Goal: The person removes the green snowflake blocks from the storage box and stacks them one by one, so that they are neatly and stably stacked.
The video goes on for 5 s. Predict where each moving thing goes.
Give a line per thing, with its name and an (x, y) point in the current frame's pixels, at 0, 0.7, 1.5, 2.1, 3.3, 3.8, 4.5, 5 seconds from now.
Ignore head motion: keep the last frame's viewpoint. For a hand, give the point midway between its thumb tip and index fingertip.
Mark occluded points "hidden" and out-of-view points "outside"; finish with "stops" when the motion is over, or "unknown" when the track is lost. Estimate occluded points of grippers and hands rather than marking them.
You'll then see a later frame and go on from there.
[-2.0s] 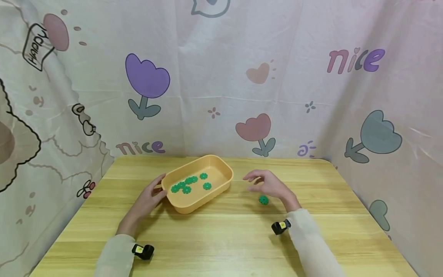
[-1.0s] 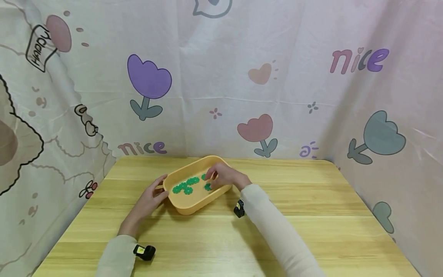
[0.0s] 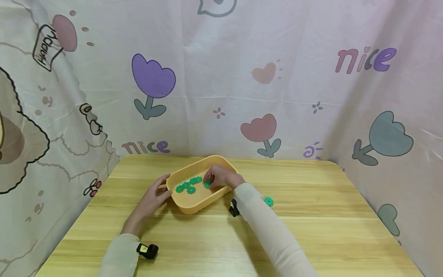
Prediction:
green snowflake block: (208, 185) (206, 184) (219, 177) (245, 183) (266, 194) (269, 198) stops
right hand: (202, 187) (200, 187) (213, 180) (239, 185) (261, 197) (264, 201) stops

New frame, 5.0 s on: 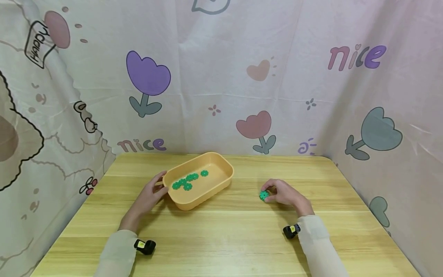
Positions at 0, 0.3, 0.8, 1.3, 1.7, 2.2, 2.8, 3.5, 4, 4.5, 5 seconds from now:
right hand: (260, 198) (260, 198) (260, 199) (260, 192) (248, 179) (220, 175) (192, 180) (181, 186) (181, 189) stops

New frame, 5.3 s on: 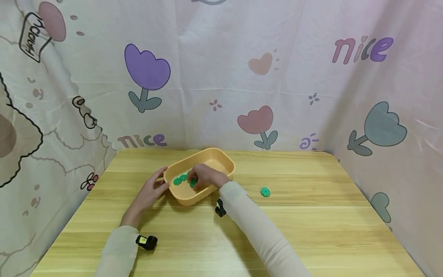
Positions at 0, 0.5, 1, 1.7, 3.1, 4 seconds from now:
green snowflake block: (193, 183) (194, 183) (194, 183) (194, 178) (254, 184) (266, 189)
right hand: (185, 188) (186, 188) (186, 188) (187, 182) (248, 187) (261, 192)

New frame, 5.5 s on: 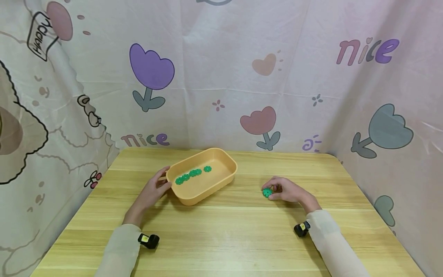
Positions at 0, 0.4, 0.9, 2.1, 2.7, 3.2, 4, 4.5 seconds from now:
green snowflake block: (208, 168) (208, 168) (208, 168) (207, 168) (208, 171) (207, 172) (205, 171) (218, 168)
right hand: (262, 196) (263, 194) (246, 176) (199, 170) (202, 173) (202, 175) (200, 174) (213, 172)

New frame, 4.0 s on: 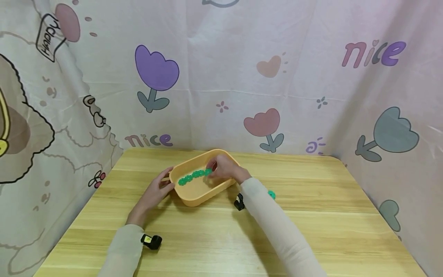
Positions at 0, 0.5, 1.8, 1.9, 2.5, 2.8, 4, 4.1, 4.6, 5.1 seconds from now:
green snowflake block: (208, 172) (221, 170) (263, 184) (265, 185) (271, 191) stops
right hand: (203, 176) (216, 173) (259, 187) (261, 188) (267, 195) (268, 195) (267, 196) (267, 196) (267, 196) (264, 190)

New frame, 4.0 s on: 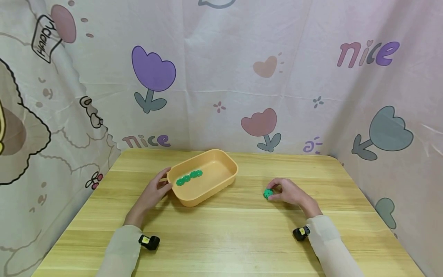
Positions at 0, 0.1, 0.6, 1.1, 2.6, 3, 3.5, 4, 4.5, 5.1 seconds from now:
right hand: (264, 195) (265, 195) (265, 196) (261, 189) (197, 173) (193, 176) (194, 177) (192, 177) (194, 177) (196, 178)

